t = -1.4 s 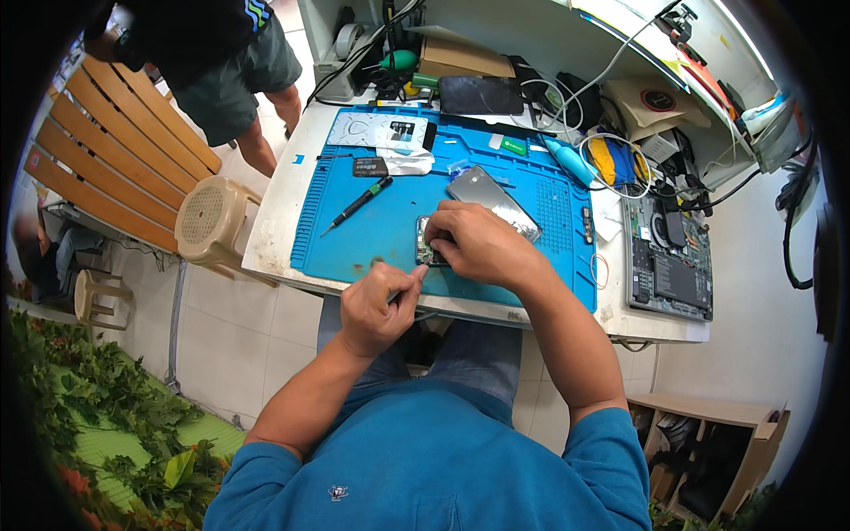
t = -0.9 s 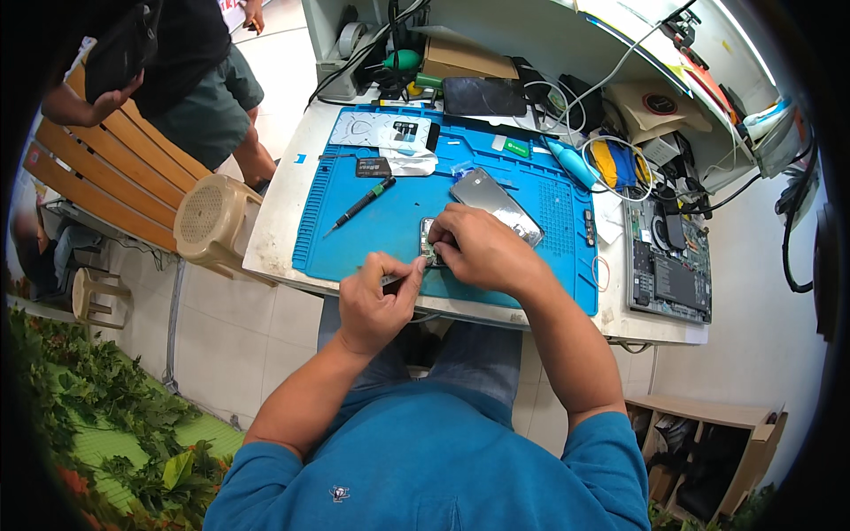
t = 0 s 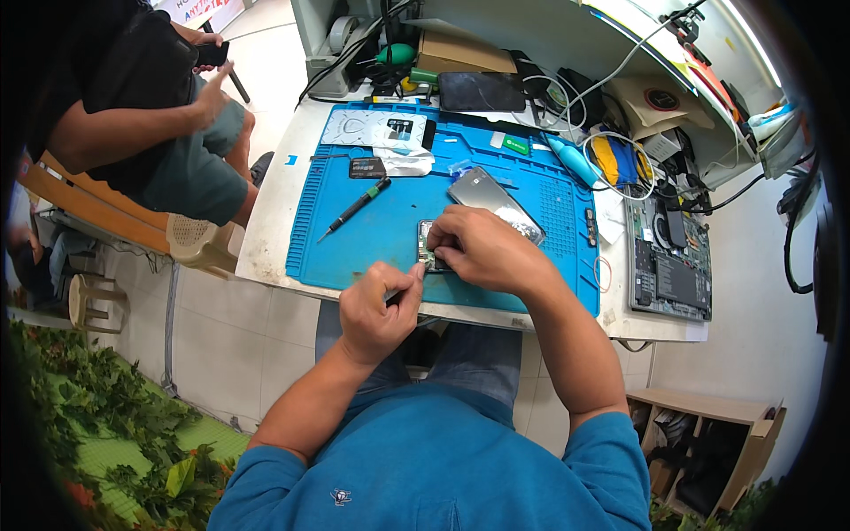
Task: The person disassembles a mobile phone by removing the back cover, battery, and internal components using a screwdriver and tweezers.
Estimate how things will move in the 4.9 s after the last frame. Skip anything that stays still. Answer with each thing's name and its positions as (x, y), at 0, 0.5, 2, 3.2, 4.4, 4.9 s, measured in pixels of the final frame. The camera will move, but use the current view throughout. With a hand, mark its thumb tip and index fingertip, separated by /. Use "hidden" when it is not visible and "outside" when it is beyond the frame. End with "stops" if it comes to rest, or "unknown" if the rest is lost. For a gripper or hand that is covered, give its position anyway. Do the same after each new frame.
glossy phone back cover: (497, 203) (497, 203) (497, 203) (497, 203) (497, 203) (506, 220)
small green circuit board: (426, 255) (427, 254) (427, 251) (440, 228) (530, 271) (553, 277)
curved metal tweezers: (396, 295) (396, 300) (361, 300) hidden hidden (382, 245)
left hand: (421, 269)/(401, 283) (424, 276)/(404, 287) (400, 274)/(377, 285) (426, 243)/(425, 220) (438, 227)/(456, 190) (462, 213)/(508, 185)
right hand: (442, 251)/(438, 244) (447, 249)/(438, 246) (438, 262)/(432, 250) (462, 225)/(439, 234) (523, 267)/(517, 276) (546, 274)/(541, 281)

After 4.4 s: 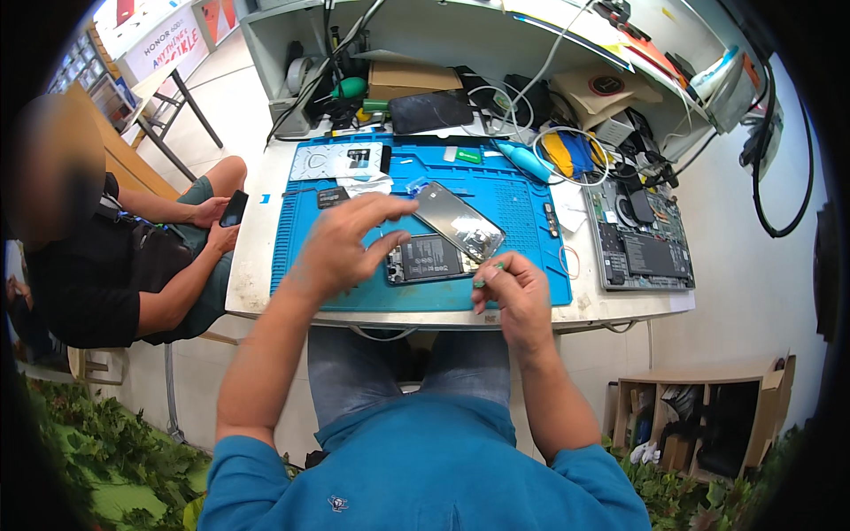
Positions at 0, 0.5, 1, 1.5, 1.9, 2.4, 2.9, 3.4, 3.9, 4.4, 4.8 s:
opened phone body: (430, 259) (430, 259) (430, 259) (440, 271) (444, 268) (450, 263) (435, 118) (441, 121) (425, 125) stops
glossy phone back cover: (458, 222) (468, 227) (451, 243) (443, 255) (448, 254) (452, 248) (436, 108) (440, 110) (425, 115) stops
small green circuit board: (494, 269) (520, 273) (515, 270) (507, 265) (524, 253) stops
curved metal tweezers: hidden (352, 264) (352, 264) (352, 264) (352, 264) (352, 264) (352, 264) (352, 264) (354, 261) (378, 217) (398, 197)
left hand: (402, 242)/(412, 206) (426, 227)/(466, 195) (422, 241)/(431, 231) (424, 284)/(430, 253) (420, 285)/(436, 235) (422, 277)/(438, 222) (408, 131)/(413, 91) (407, 136)/(432, 108) (363, 270)/(345, 254) (375, 231)/(369, 217) (376, 203)/(367, 198)
right hand: (486, 267)/(483, 276) (512, 271)/(509, 279) (510, 266)/(508, 273) (495, 263)/(495, 270) (515, 253)/(512, 257) (524, 242)/(516, 254) (513, 252)/(509, 263) stops

